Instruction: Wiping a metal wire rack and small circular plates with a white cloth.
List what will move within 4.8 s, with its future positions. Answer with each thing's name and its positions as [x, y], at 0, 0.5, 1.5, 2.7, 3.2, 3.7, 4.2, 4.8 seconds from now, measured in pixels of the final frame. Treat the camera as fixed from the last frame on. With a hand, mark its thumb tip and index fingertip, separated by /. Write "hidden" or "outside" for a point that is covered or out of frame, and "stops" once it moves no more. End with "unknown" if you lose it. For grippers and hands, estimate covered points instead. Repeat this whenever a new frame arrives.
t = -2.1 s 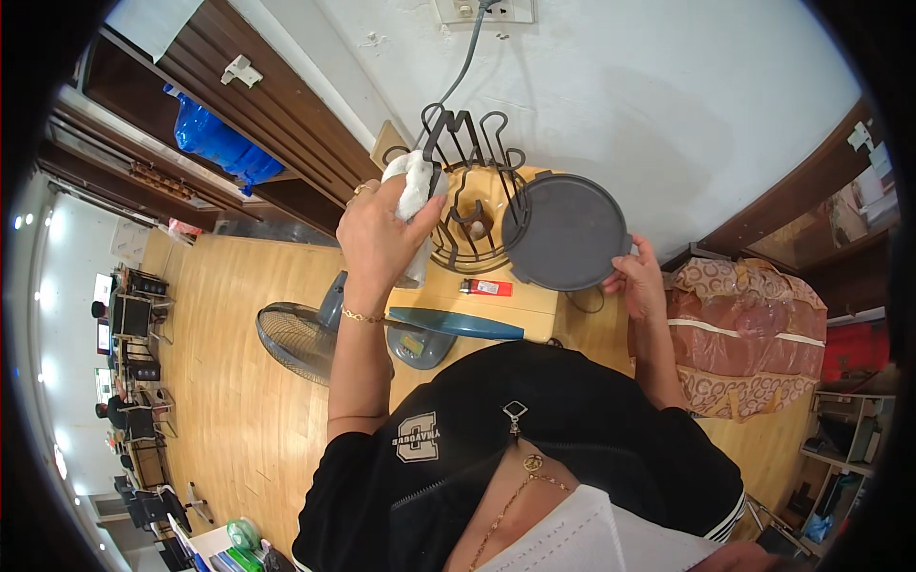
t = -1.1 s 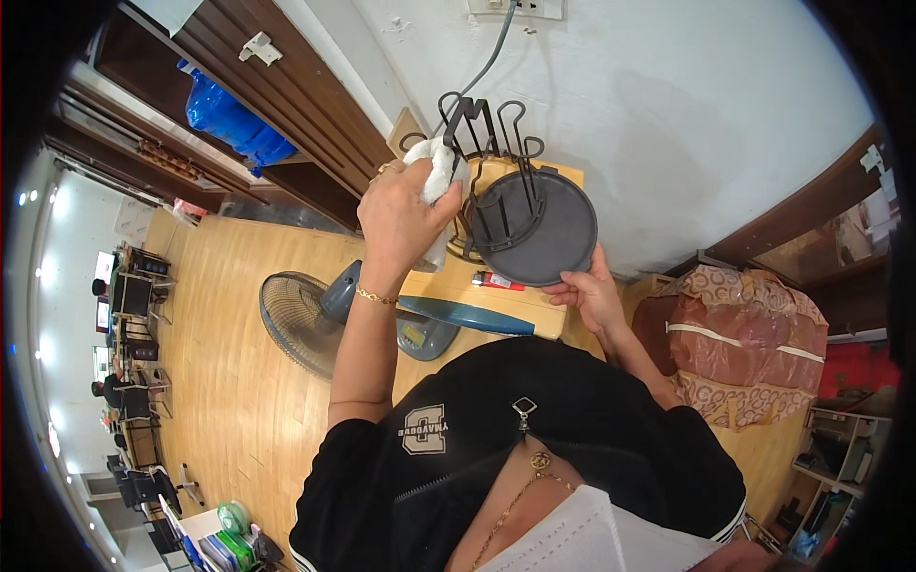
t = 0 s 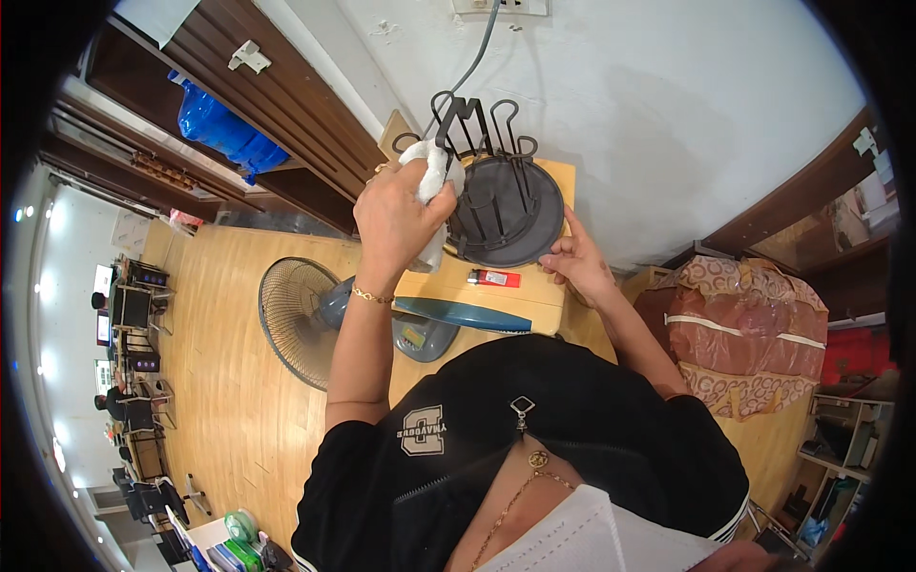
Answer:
white cloth: [428, 174] [430, 176] [424, 178] [392, 247] stops
left hand: [448, 188]/[426, 184] [446, 186]/[424, 184] [442, 187]/[418, 182] [431, 244]/[430, 186] [435, 248]/[431, 185] stops
right hand: [544, 258]/[565, 210] [531, 245]/[545, 203] [538, 222]/[548, 190] [539, 246]/[550, 171] [543, 239]/[550, 173] [539, 240]/[546, 174] [528, 239]/[557, 198] [536, 236]/[557, 190]

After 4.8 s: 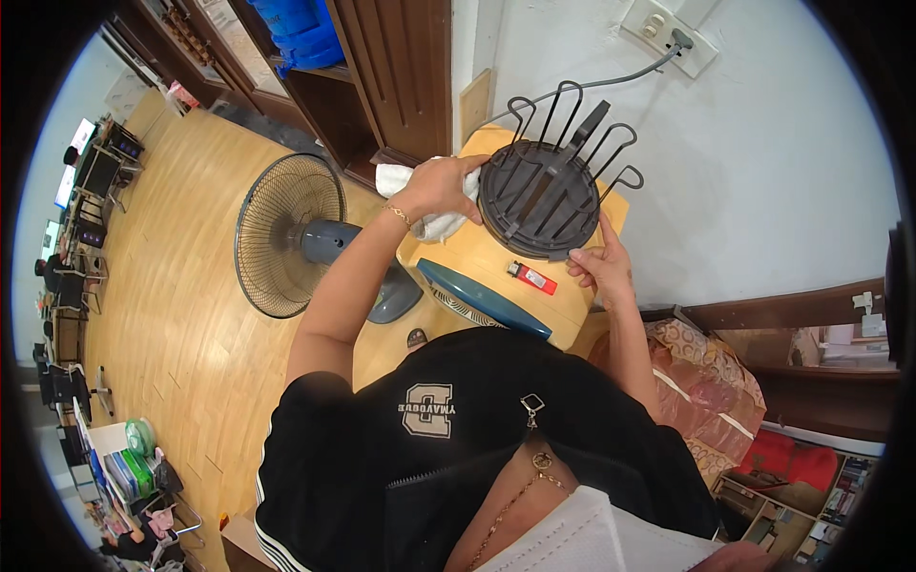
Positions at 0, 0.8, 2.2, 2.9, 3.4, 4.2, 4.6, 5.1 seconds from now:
dark round plate: [538, 200] [536, 201] [536, 201] [536, 201] [542, 202] [558, 204] stops
white cloth: [426, 209] [427, 209] [592, 211] [603, 204] [623, 208] [644, 221] [581, 212] [590, 213]
left hand: [472, 222]/[486, 159] [434, 169]/[425, 155] [551, 147]/[560, 121] [555, 147]/[575, 122] [543, 143]/[563, 109] [568, 136]/[562, 109] stops
right hand: [574, 250]/[602, 215] [584, 272]/[590, 236] [597, 210]/[600, 196] [608, 218]/[618, 195] [645, 194]/[647, 176] [676, 206]/[655, 185] [582, 197]/[594, 189] [597, 195]/[608, 197]

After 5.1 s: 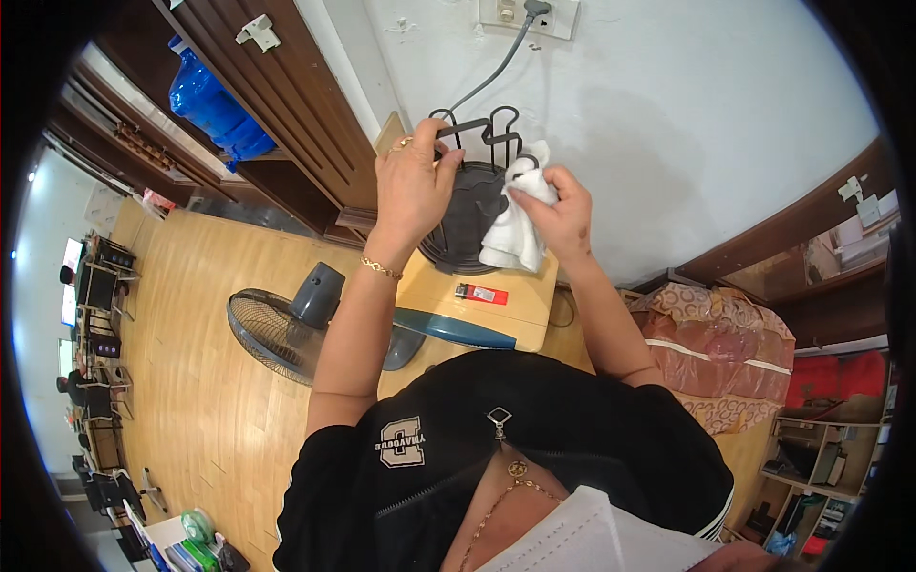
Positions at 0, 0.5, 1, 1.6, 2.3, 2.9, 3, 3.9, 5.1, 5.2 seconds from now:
white cloth: [518, 214] [571, 211] [516, 208] [529, 224] [525, 224] [521, 191] [525, 209] [535, 222] [551, 227] [545, 236]
right hand: [520, 195]/[531, 193] [576, 192]/[579, 175] [510, 194]/[525, 178] [515, 215]/[527, 207] [544, 213]/[541, 193] [521, 182]/[523, 168] [521, 200]/[524, 188] [522, 211]/[526, 191] [523, 254]/[522, 230] [516, 267]/[515, 242]

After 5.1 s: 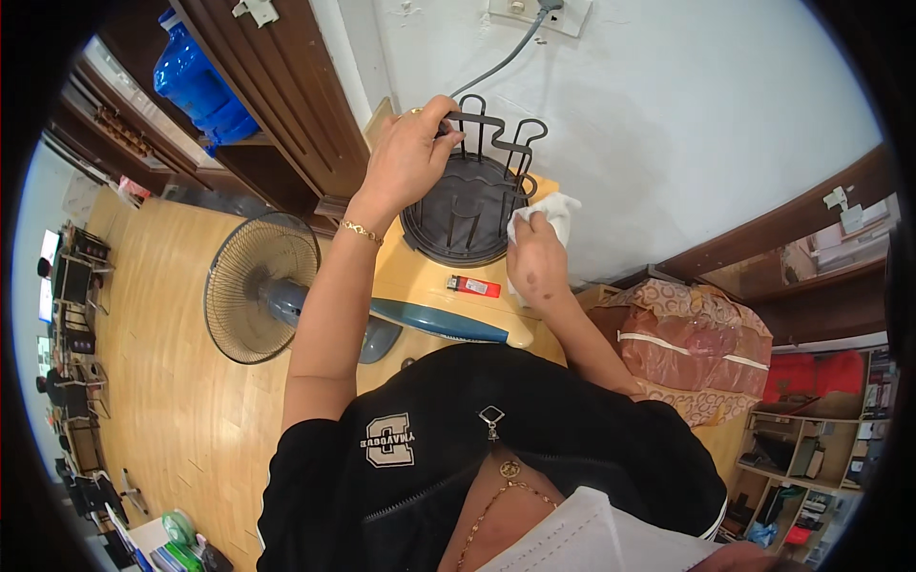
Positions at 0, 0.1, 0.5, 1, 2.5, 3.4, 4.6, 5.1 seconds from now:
white cloth: [544, 222] [537, 230] [526, 248] [529, 252] [527, 246] [505, 200] [498, 240] [491, 232]
left hand: [456, 134]/[451, 118] [458, 132]/[452, 116] [459, 132]/[451, 118] [461, 133]/[454, 115] [465, 140]/[444, 102] [490, 170]/[461, 106] [485, 167]/[463, 110] [477, 163]/[459, 112]
right hand: [515, 247]/[514, 224] [507, 260]/[507, 235] [491, 277]/[481, 258] [514, 262]/[502, 241] [527, 215]/[529, 203] [509, 169]/[507, 146] [502, 221]/[506, 208] [498, 199]/[502, 187]

